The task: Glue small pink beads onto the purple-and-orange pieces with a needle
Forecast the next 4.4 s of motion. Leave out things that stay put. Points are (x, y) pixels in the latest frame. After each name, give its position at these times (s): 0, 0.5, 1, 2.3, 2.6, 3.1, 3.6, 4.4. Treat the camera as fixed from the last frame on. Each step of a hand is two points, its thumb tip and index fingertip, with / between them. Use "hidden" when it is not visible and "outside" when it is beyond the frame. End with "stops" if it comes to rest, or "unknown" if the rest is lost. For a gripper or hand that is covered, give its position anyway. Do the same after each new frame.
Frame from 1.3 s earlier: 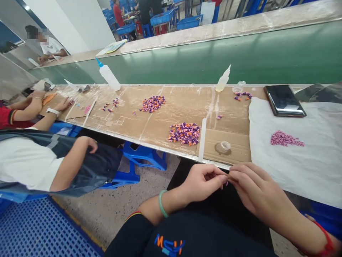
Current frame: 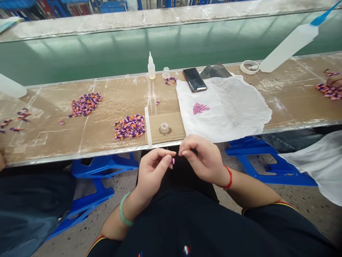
purple-and-orange piece: (173, 161) hidden hidden (154, 145) (153, 139) (152, 136) (157, 133) (161, 138)
small pink bead: hidden hidden hidden hidden hidden (164, 121) (162, 128) (165, 135)
left hand: (172, 155)/(175, 156) (175, 152)/(178, 159) (174, 151)/(176, 159) (157, 143)/(155, 145) (157, 139)/(155, 140) (155, 137)/(154, 137) (159, 138)/(155, 134) (163, 144)/(159, 140)
right hand: (183, 150)/(183, 158) (178, 147)/(183, 157) (179, 148)/(182, 155) (175, 131)/(177, 135) (167, 121)/(170, 127) (166, 121)/(169, 126) (159, 128)/(165, 131) (166, 133)/(167, 137)

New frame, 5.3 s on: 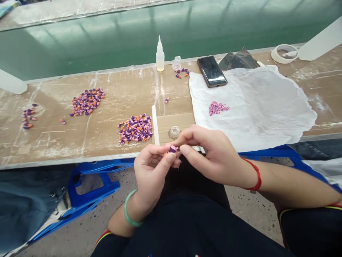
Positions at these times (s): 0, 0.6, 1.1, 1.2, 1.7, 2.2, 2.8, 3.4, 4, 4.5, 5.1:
purple-and-orange piece: (167, 100) (167, 100) (167, 100) (167, 100) (167, 100) (168, 95) (158, 128) (170, 153) (172, 151) (178, 156) (215, 151)
left hand: (176, 153)/(169, 151) (180, 153)/(179, 149) (181, 149)/(178, 148) (183, 148)/(176, 147) (137, 120)/(136, 120) (166, 96)/(169, 97) (155, 131)/(154, 131) (166, 153)/(171, 154) (169, 152)/(173, 151) (175, 155)/(180, 157) (219, 146)/(217, 131)
right hand: (181, 145)/(179, 153) (188, 146)/(190, 156) (186, 145)/(184, 150) (183, 147)/(183, 153) (223, 123)/(221, 128) (247, 113)/(243, 116) (222, 113)/(221, 115) (225, 114)/(223, 117) (227, 114)/(219, 117) (218, 116)/(217, 120) (224, 132)/(227, 137)

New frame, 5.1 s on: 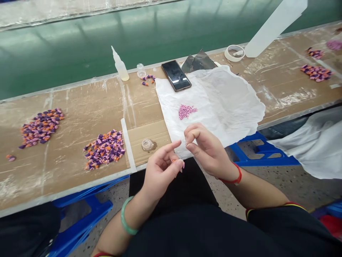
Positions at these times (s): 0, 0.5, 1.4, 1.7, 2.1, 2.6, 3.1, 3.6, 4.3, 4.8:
purple-and-orange piece: (181, 165) (178, 175) (166, 173) (166, 178) (169, 186) (170, 190) (158, 192) (156, 185) (141, 169) (141, 170)
small pink bead: hidden (179, 158) hidden hidden hidden hidden hidden (169, 182) hidden hidden
left hand: (183, 160)/(182, 142) (185, 174)/(181, 163) (168, 168)/(164, 174) (170, 175)/(166, 181) (177, 184)/(169, 186) (181, 182)/(167, 185) (164, 186)/(169, 197) (155, 183)/(157, 182) (142, 171)/(142, 172) (142, 173)/(140, 174)
right hand: (187, 144)/(190, 149) (181, 155)/(179, 162) (168, 168)/(168, 169) (174, 171)/(176, 178) (177, 175)/(183, 185) (176, 178)/(178, 192) (175, 185)/(179, 193) (175, 183)/(179, 190) (148, 143)/(153, 140) (148, 143)/(153, 142)

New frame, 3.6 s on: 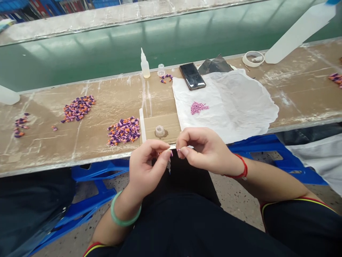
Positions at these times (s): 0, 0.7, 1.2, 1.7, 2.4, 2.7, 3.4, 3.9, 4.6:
purple-and-orange piece: (167, 153) (152, 148) (152, 149) (144, 143) (159, 153) (163, 153) (161, 151) (157, 154) hidden
small pink bead: (178, 150) hidden hidden (153, 139) (164, 152) (167, 153) hidden hidden hidden
left hand: (167, 150)/(168, 150) (154, 150)/(153, 150) (153, 151)/(152, 152) (147, 149)/(141, 145) (160, 159)/(158, 156) (163, 158)/(161, 154) (162, 157)/(159, 156) (158, 157)/(158, 154) (130, 148)/(106, 125)
right hand: (183, 151)/(186, 156) (161, 129)/(166, 125) (160, 129)/(166, 127) (149, 143)/(157, 142) (168, 151)/(170, 155) (172, 151)/(175, 157) (167, 149)/(172, 159) (190, 141)/(184, 148) (172, 157)/(166, 163)

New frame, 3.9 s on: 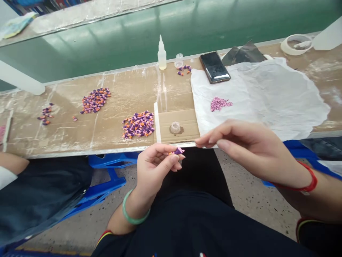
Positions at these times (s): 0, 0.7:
left hand: (180, 155)/(178, 152) (145, 142)/(123, 117)
right hand: (218, 142)/(212, 148) (191, 155)/(184, 162)

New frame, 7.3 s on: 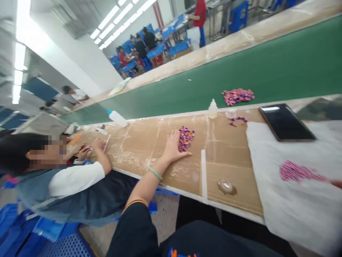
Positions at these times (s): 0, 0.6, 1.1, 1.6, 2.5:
left hand: (192, 156)/(180, 131) (166, 146)/(165, 146) (145, 152)/(157, 148) (188, 216)/(185, 198) (159, 219)/(195, 209)

